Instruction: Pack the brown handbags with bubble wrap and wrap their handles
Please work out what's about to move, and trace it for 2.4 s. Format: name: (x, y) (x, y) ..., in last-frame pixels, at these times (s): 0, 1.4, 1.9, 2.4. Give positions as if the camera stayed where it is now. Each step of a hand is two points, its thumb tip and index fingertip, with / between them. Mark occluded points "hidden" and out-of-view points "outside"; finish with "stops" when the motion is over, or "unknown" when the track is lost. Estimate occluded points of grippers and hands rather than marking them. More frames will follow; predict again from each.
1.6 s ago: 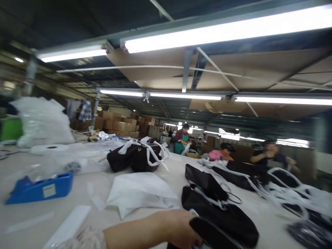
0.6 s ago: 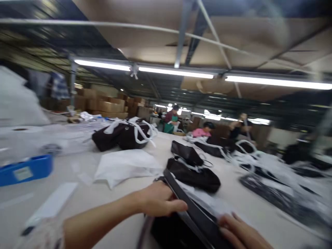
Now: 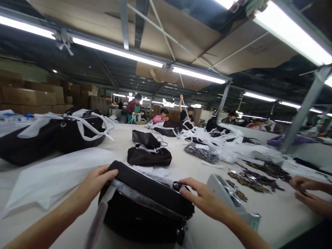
left hand: (120, 171)/(120, 175) (105, 180)/(102, 182) (110, 174)/(107, 179) (116, 168)/(113, 171)
right hand: (182, 188)/(177, 183) (181, 203)/(178, 212) (182, 193)/(175, 195) (177, 215)/(168, 196)

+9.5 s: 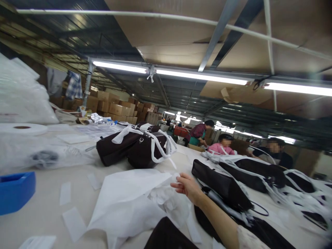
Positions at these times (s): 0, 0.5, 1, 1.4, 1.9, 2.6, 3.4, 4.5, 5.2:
right hand: (174, 178)/(179, 180) (321, 210)/(308, 210) unknown

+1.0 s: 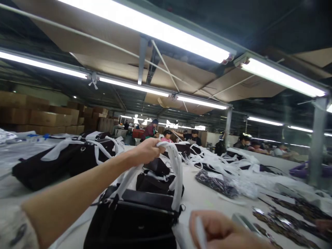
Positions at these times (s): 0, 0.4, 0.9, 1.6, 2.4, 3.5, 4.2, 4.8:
dark brown handbag with white-wrapped handles: (136, 223) (152, 232) (169, 222) (170, 229) (170, 219) (182, 207) stops
narrow white wrapping strip: (201, 233) (188, 189) (194, 166) (194, 163) (172, 158) (174, 144) (172, 144) (170, 144)
left hand: (164, 154)/(163, 154) (163, 179)/(160, 174) (189, 151)/(179, 163) (186, 141)/(179, 157) (179, 152)/(173, 159) (175, 143)/(173, 145) (172, 141)/(171, 143) (168, 143)/(168, 147)
right hand: outside/(199, 241) (181, 186)/(181, 182) (174, 158)/(174, 156) (183, 165)/(178, 159) (169, 158)/(170, 155) (176, 144)/(178, 147) (170, 141)/(175, 148) (167, 142)/(170, 147)

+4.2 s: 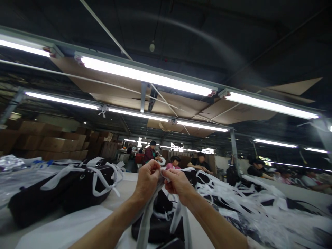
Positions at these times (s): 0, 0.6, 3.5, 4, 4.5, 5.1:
dark brown handbag with white-wrapped handles: (169, 246) (167, 246) outside outside outside outside
right hand: (159, 170)/(165, 177) (157, 171)/(161, 176) (126, 218)/(130, 205) outside outside/(175, 226) outside

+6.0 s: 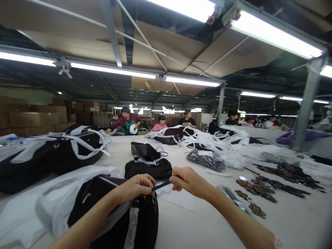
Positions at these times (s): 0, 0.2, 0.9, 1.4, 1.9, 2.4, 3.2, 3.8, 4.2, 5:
dark brown handbag with white-wrapped handles: (113, 214) (113, 215) (107, 211) (106, 216) (101, 215) (104, 215) (106, 217) (104, 217) (106, 209) (107, 179)
left hand: (150, 194)/(153, 197) (151, 191)/(156, 188) (152, 198)/(160, 190) (154, 207)/(160, 193) (151, 205)/(156, 195) (154, 202)/(156, 204) (154, 201)/(155, 204) (156, 198)/(161, 197) (158, 189)/(158, 199) (140, 173)/(140, 187)
right hand: (170, 178)/(175, 183) (171, 177)/(175, 182) (170, 178)/(173, 178) (174, 187)/(171, 174) (167, 180)/(170, 168) (166, 190)/(164, 178) (168, 200)/(166, 203) (171, 185)/(171, 190) (165, 180)/(165, 179) (163, 183)/(158, 183)

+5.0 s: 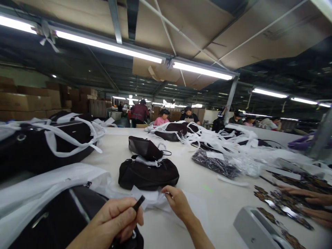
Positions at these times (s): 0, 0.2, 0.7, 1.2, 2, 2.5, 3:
dark brown handbag with white-wrapped handles: (73, 223) (68, 228) (54, 238) (46, 238) (43, 240) (45, 242) (44, 248)
small white wrapping piece: (162, 201) (162, 201) (157, 198) (164, 188) (159, 207) (161, 209) (164, 216)
left hand: (140, 207)/(139, 230) (139, 208)/(138, 230) (140, 210)/(141, 233) (144, 213)/(144, 232) (146, 214)/(145, 234) (147, 220)/(147, 236) (148, 237)/outside
right hand: (169, 197)/(161, 195) (172, 209)/(158, 197) (157, 196)/(158, 200) (165, 196)/(164, 200) (156, 203)/(163, 205) (156, 233)/(169, 209) (159, 243)/(167, 230)

